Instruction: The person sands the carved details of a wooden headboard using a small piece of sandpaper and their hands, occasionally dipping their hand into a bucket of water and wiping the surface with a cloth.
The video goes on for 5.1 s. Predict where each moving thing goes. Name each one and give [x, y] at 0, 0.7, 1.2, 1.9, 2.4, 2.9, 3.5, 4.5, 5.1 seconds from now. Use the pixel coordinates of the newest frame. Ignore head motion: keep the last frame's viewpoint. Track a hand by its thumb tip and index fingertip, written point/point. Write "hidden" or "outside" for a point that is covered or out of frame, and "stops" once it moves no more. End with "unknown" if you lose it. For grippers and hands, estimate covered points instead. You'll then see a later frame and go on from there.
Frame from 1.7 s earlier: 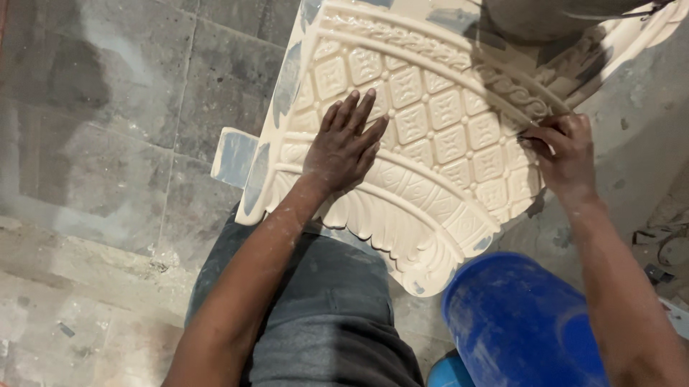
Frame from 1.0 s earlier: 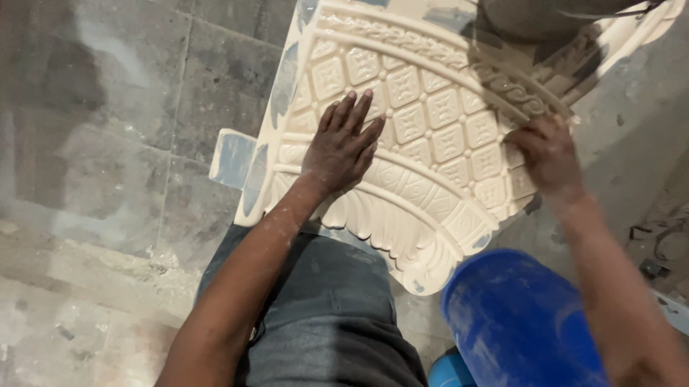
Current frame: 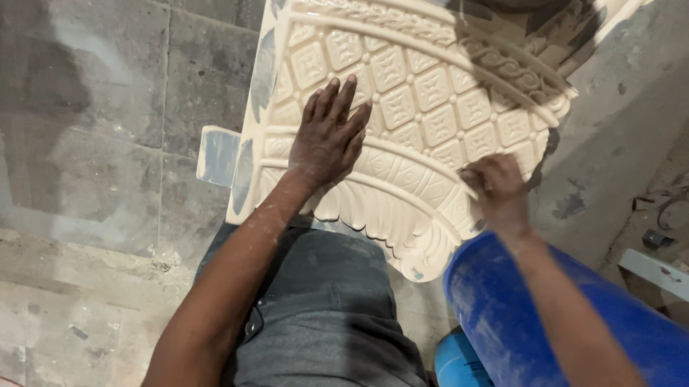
small dark piece of sandpaper: [466, 175] [455, 175] [482, 170] [494, 162] [511, 153] [527, 144] [509, 155] [548, 134] [561, 129]
right hand: [470, 173]/[475, 166] [477, 178]/[462, 167] [490, 170]/[483, 163] [493, 165]/[494, 157] [524, 143]/[520, 141] [534, 151]/[528, 141] [521, 156]/[512, 150] [564, 137]/[556, 132] [571, 127]/[569, 127]

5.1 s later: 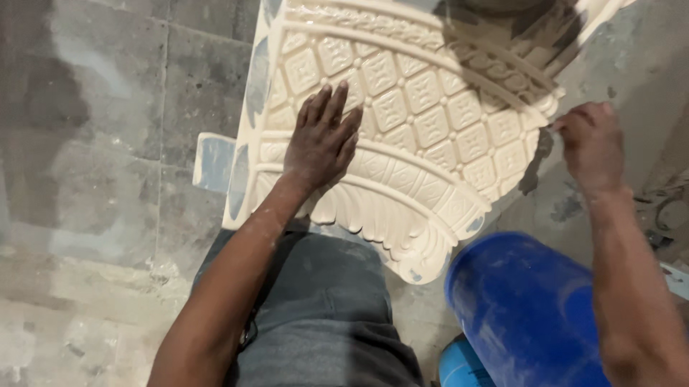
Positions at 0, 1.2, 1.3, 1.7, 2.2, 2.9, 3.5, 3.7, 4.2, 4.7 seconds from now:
small dark piece of sandpaper: [549, 129] hidden hidden hidden hidden [481, 197] [479, 192] [491, 192] [585, 147] [519, 180]
right hand: [559, 127]/[557, 127] [536, 134]/[533, 135] [534, 134]/[532, 134] [540, 132]/[537, 139] [537, 133]/[532, 138] [490, 200]/[484, 192] [499, 204]/[480, 189] [503, 200]/[489, 183] [569, 162]/[563, 156] [524, 190]/[513, 180]

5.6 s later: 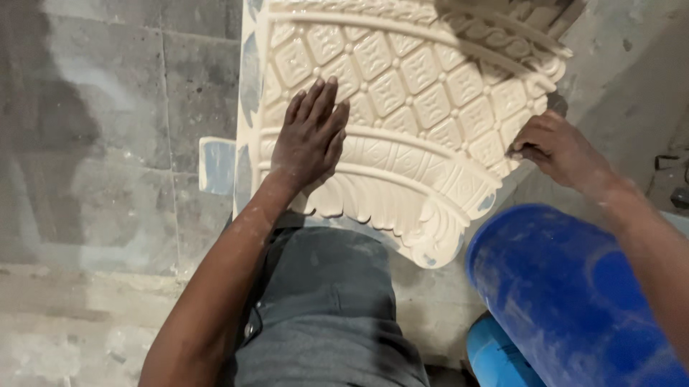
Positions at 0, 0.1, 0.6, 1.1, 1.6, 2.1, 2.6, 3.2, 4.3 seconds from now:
small dark piece of sandpaper: [514, 154] [515, 153] [659, 68] [616, 101] [566, 104] [513, 106] [457, 109] [448, 142] [453, 162]
left hand: [341, 135]/[347, 103] [341, 133]/[346, 102] [339, 135]/[343, 106] [339, 136]/[344, 103] [325, 142]/[317, 112] [293, 156]/[267, 132] [340, 167]/[306, 153] [341, 169]/[312, 160] [334, 174]/[311, 162]
right hand: [514, 158]/[514, 149] [523, 158]/[518, 147] [647, 78]/[649, 70] [609, 112]/[620, 110] [573, 11]/outside outside [485, 80]/[468, 70] [449, 125]/[435, 110] [467, 165]/[450, 154]

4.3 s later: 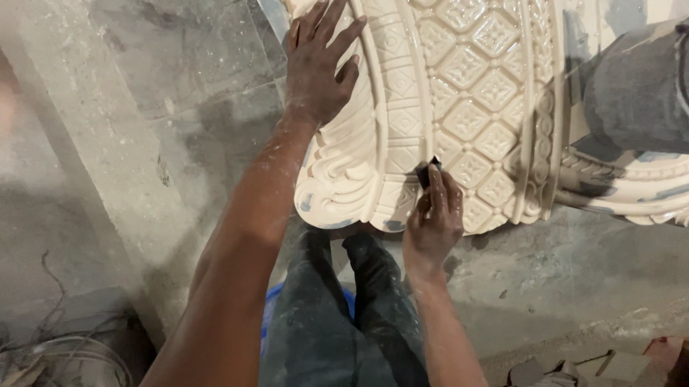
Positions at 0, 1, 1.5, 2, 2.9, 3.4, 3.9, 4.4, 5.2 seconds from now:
small dark piece of sandpaper: [428, 173] [423, 137] outside [418, 162] [408, 153] [403, 147] [398, 156] hidden hidden
left hand: [355, 59]/[365, 19] [343, 61]/[362, 24] [344, 64]/[355, 29] [347, 59]/[358, 27] [342, 61]/[348, 21] [344, 51]/[341, 10] [344, 40]/[331, 3] [343, 44]/[334, 14] [342, 44]/[336, 19]
right hand: [430, 189]/[438, 164] [414, 155]/[421, 139] [379, 28]/outside [396, 190]/[417, 158] unknown

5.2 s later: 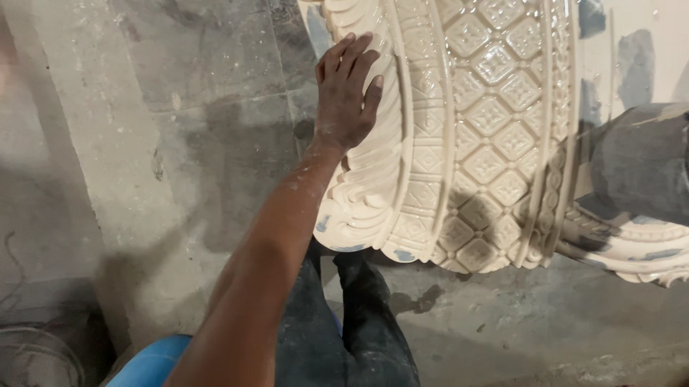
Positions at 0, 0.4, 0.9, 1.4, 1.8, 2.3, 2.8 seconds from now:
small dark piece of sandpaper: hidden [410, 181] [425, 147] [423, 180] [421, 206] [429, 108] [433, 122]
left hand: [376, 78]/[373, 54] [373, 84]/[370, 57] [371, 71]/[366, 38] [372, 77]/[366, 45] [378, 75]/[373, 46] [374, 76]/[373, 55] [379, 73]/[377, 51]
right hand: [501, 176]/[498, 156] [370, 209]/[397, 169] [389, 176]/[412, 136] [388, 70]/[401, 29] [382, 235]/[414, 200] [386, 156]/[414, 116] [387, 183]/[416, 149]

